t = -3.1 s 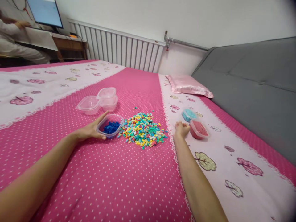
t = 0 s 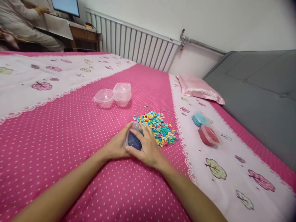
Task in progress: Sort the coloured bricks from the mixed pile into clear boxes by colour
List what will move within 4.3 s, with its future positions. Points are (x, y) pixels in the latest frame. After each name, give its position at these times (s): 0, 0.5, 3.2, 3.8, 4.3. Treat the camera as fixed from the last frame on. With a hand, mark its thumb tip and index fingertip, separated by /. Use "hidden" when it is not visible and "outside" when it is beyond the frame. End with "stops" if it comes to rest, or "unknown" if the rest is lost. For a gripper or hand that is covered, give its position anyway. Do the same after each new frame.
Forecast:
clear box of dark blue bricks: (135, 139) (134, 139) (132, 142) (150, 113) (207, 110)
clear plastic lid: (135, 135) (134, 135) (132, 139) (152, 110) (209, 106)
left hand: (136, 153)/(134, 123) (135, 152)/(132, 124) (129, 131)/(136, 131) (125, 123)/(133, 123) (127, 125)/(133, 125)
right hand: (126, 149)/(131, 130) (125, 149)/(131, 130) (137, 135)/(136, 129) (160, 118)/(156, 118) (213, 110)/(212, 111)

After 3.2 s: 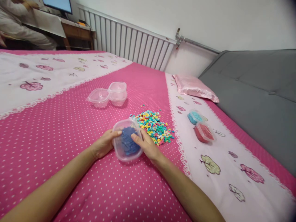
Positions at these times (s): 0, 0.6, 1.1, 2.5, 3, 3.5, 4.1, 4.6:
clear box of dark blue bricks: (127, 142) (147, 112) (202, 108) (201, 112) stops
clear plastic lid: (127, 139) (147, 109) (203, 104) (204, 110) stops
clear box of red bricks: (204, 133) (204, 133) (204, 133) (203, 130) (203, 130) (202, 128) (200, 128) (213, 126)
left hand: (124, 131)/(131, 131) (120, 124)/(128, 123) (121, 125)/(128, 125) (119, 123)/(126, 124) (119, 123)/(126, 125) (119, 123)/(126, 125) (120, 125)/(123, 124) (126, 91)/(121, 88)
right hand: (131, 135)/(131, 129) (155, 118)/(151, 117) (207, 109)/(206, 109) (195, 124)/(205, 123) (197, 126)/(201, 123) (195, 127)/(202, 124) (195, 126)/(204, 123) (192, 104)/(200, 98)

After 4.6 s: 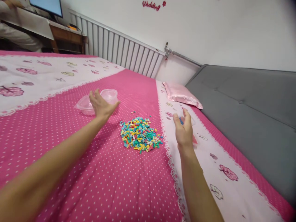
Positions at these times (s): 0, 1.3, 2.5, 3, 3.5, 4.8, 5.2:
empty clear plastic box: (109, 97) (140, 138) (139, 137) (138, 132) (125, 123) (145, 154) (145, 154)
clear plastic lid: (109, 93) (140, 135) (143, 134) (175, 122) (179, 132) hidden hidden
left hand: (117, 101)/(113, 97) (141, 146)/(143, 121) (144, 145)/(143, 128) (139, 139)/(137, 118) (126, 124)/(126, 112) (126, 147)/(126, 128) (139, 145)/(134, 124)
right hand: (176, 114)/(184, 109) (145, 151)/(146, 123) (141, 143)/(141, 124) (177, 120)/(170, 119) (174, 131)/(175, 127) (161, 149)/(160, 135) (148, 149)/(150, 129)

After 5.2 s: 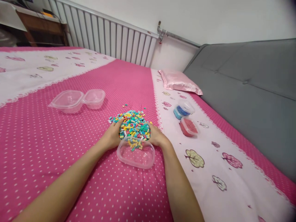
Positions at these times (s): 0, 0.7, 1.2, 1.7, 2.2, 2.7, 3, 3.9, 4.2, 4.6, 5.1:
handful of yellow bricks: hidden hidden hidden hidden hidden hidden hidden (127, 118) (131, 126) (129, 123) (125, 121)
left hand: (130, 143)/(123, 119) (134, 120)/(133, 107) (120, 120)/(122, 117) (115, 128)/(115, 129) (115, 126)/(116, 127) (128, 126)/(127, 124) (126, 126)/(127, 123) (126, 118)/(126, 115) (131, 117)/(136, 116) (126, 113)/(134, 113) (123, 113)/(130, 113)
right hand: (141, 145)/(143, 123) (138, 127)/(141, 108) (152, 122)/(146, 114) (149, 130)/(147, 128) (145, 131)/(144, 129) (148, 129)/(145, 126) (149, 129)/(145, 125) (143, 123)/(142, 119) (140, 122)/(139, 117) (148, 123)/(146, 119) (152, 137)/(148, 135)

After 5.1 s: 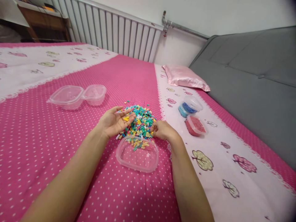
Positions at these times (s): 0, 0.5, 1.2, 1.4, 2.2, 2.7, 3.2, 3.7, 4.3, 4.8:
handful of yellow bricks: (126, 118) (126, 119) (126, 119) (127, 119) (130, 120) (122, 117) (122, 117) (122, 117) (124, 118) (135, 123)
left hand: (124, 110)/(132, 109) (123, 109)/(131, 109) (124, 110)/(131, 109) (125, 110)/(132, 109) (127, 108)/(137, 112) (120, 109)/(126, 108) (121, 109)/(126, 108) (121, 109)/(126, 108) (123, 110)/(129, 108) (134, 111)/(143, 111)
right hand: (155, 135)/(151, 134) (156, 135)/(154, 133) (152, 137)/(152, 136) (153, 129)/(153, 128) (154, 114)/(153, 110) (157, 124)/(153, 119) (159, 125)/(155, 121) (159, 124)/(154, 120) (156, 120)/(155, 119) (144, 117)/(141, 112)

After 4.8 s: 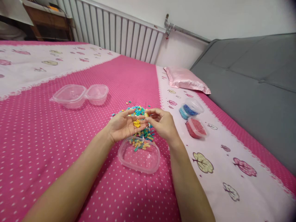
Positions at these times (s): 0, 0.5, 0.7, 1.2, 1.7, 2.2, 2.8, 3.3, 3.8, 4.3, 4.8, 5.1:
handful of yellow bricks: (137, 123) (128, 118) (127, 118) (127, 118) (135, 121) (131, 119) (130, 118) stops
left hand: (137, 112)/(145, 112) (126, 110)/(133, 110) (124, 109)/(131, 109) (125, 110)/(132, 109) (133, 110)/(143, 112) (129, 108)/(138, 111) (128, 109)/(137, 109) (127, 109)/(135, 109) stops
right hand: (147, 118)/(144, 112) (160, 121)/(155, 117) (157, 127)/(156, 127) (157, 123)/(156, 125) (147, 116)/(146, 114) (153, 129)/(151, 126) (152, 141)/(151, 137) (153, 123)/(152, 120) (152, 123)/(149, 121) (150, 121)/(151, 121) (150, 122)/(151, 119) (145, 126)/(147, 124)

